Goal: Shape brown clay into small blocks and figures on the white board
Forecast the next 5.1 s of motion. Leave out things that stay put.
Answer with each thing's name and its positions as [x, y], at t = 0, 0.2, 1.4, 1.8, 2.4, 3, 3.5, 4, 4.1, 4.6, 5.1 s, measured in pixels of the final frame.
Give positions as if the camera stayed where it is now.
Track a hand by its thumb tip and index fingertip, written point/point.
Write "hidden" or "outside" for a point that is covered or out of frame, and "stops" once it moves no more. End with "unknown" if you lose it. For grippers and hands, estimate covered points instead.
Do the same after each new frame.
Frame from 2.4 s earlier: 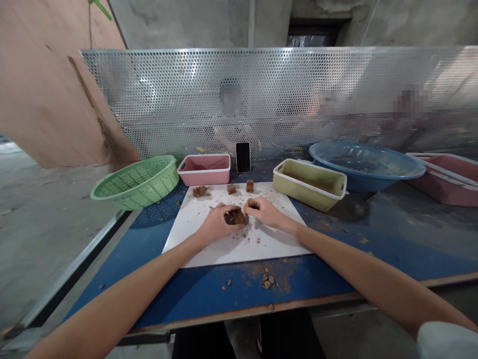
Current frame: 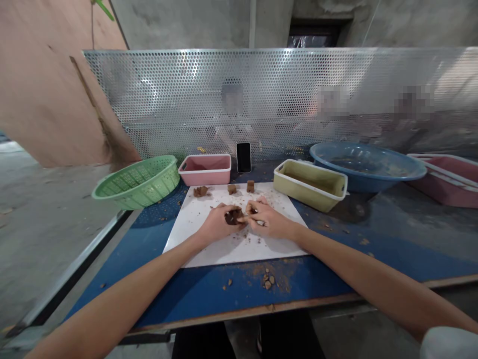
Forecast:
right hand: [247, 219]/[240, 224] [246, 220]/[239, 223] [250, 211]/[253, 222] [245, 207]/[244, 214] [243, 209]/[246, 216] [241, 209]/[243, 215] [245, 216]/[244, 223] [248, 219]/[248, 226] [247, 220]/[249, 229] [245, 222]/[244, 228] [248, 219]/[243, 222]

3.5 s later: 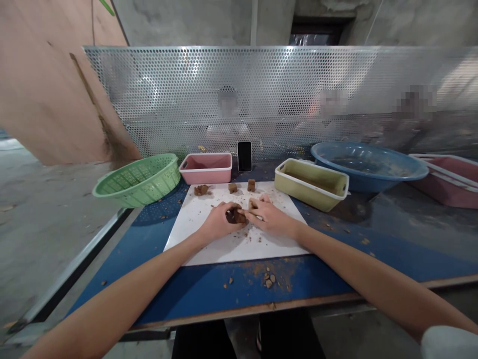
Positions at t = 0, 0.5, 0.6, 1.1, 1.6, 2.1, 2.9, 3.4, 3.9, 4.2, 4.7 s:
left hand: [244, 224]/[241, 212] [243, 224]/[241, 212] [243, 224]/[241, 211] [243, 224]/[241, 212] [243, 224]/[241, 211] [243, 224]/[240, 211] [243, 224]/[241, 210] [243, 217]/[240, 202] [244, 219]/[240, 199] [245, 218]/[241, 199] [244, 225]/[242, 207]
right hand: [246, 215]/[245, 222] [249, 218]/[249, 225] [249, 219]/[250, 228] [246, 221]/[244, 227] [249, 218]/[243, 221] [250, 218]/[247, 224] [252, 206]/[244, 204] [246, 217]/[244, 203] [245, 213]/[246, 206] [245, 212]/[246, 207] [247, 215]/[249, 211]

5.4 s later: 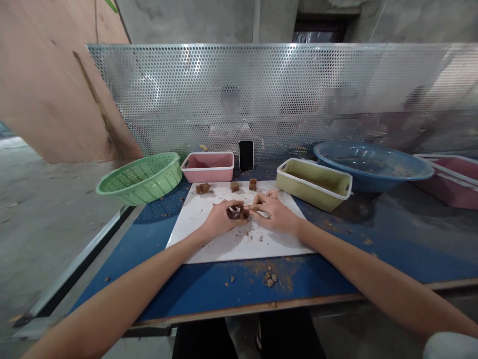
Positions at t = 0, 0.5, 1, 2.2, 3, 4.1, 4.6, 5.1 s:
left hand: [247, 222]/[244, 204] [247, 222]/[243, 199] [247, 221]/[243, 199] [247, 222]/[242, 194] [247, 221]/[241, 194] [248, 223]/[241, 195] stops

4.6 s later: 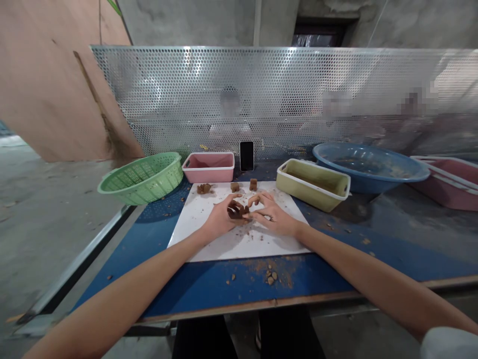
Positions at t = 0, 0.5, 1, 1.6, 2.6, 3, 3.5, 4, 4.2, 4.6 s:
brown clay block: [244, 212] [244, 213] [245, 213] [244, 213] [243, 212] [241, 212] [243, 213] [258, 215] stops
left hand: [249, 222]/[243, 197] [249, 223]/[243, 198] [248, 224]/[243, 198] [247, 223]/[244, 199] [246, 220]/[244, 193] [244, 221]/[248, 194] [241, 211]/[266, 196] [255, 221]/[278, 198] [259, 226]/[270, 193] [258, 226]/[258, 201]
right hand: [252, 213]/[245, 219] [252, 210]/[244, 216] [249, 213]/[246, 203] [247, 214]/[247, 208] [247, 212]/[247, 207] [246, 214]/[246, 210] [258, 198]/[257, 195] [269, 188]/[267, 187] [266, 195]/[266, 193] [261, 211]/[260, 206]

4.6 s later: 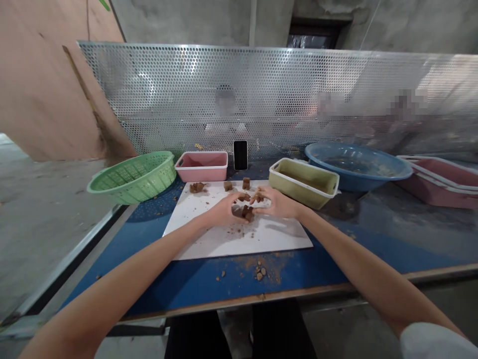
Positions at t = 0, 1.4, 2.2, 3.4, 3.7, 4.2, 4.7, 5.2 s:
right hand: [252, 209]/[251, 205] [258, 211]/[256, 220] [249, 206]/[253, 215] [251, 207]/[255, 214] [255, 201]/[257, 209] [258, 216]/[252, 222] [256, 213]/[253, 222] [261, 208]/[253, 212]

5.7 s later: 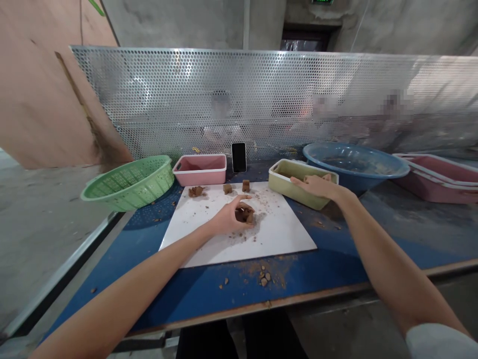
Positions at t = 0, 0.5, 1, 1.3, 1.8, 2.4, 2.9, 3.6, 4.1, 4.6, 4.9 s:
right hand: [291, 179]/[303, 189] [290, 177]/[298, 182] [262, 221]/[250, 219] [260, 222]/[249, 221] [260, 218]/[247, 215] [260, 219]/[247, 218] [260, 216]/[249, 218] [259, 217]/[251, 220] [259, 214]/[247, 208] [252, 220]/[246, 219] [251, 220]/[247, 219]

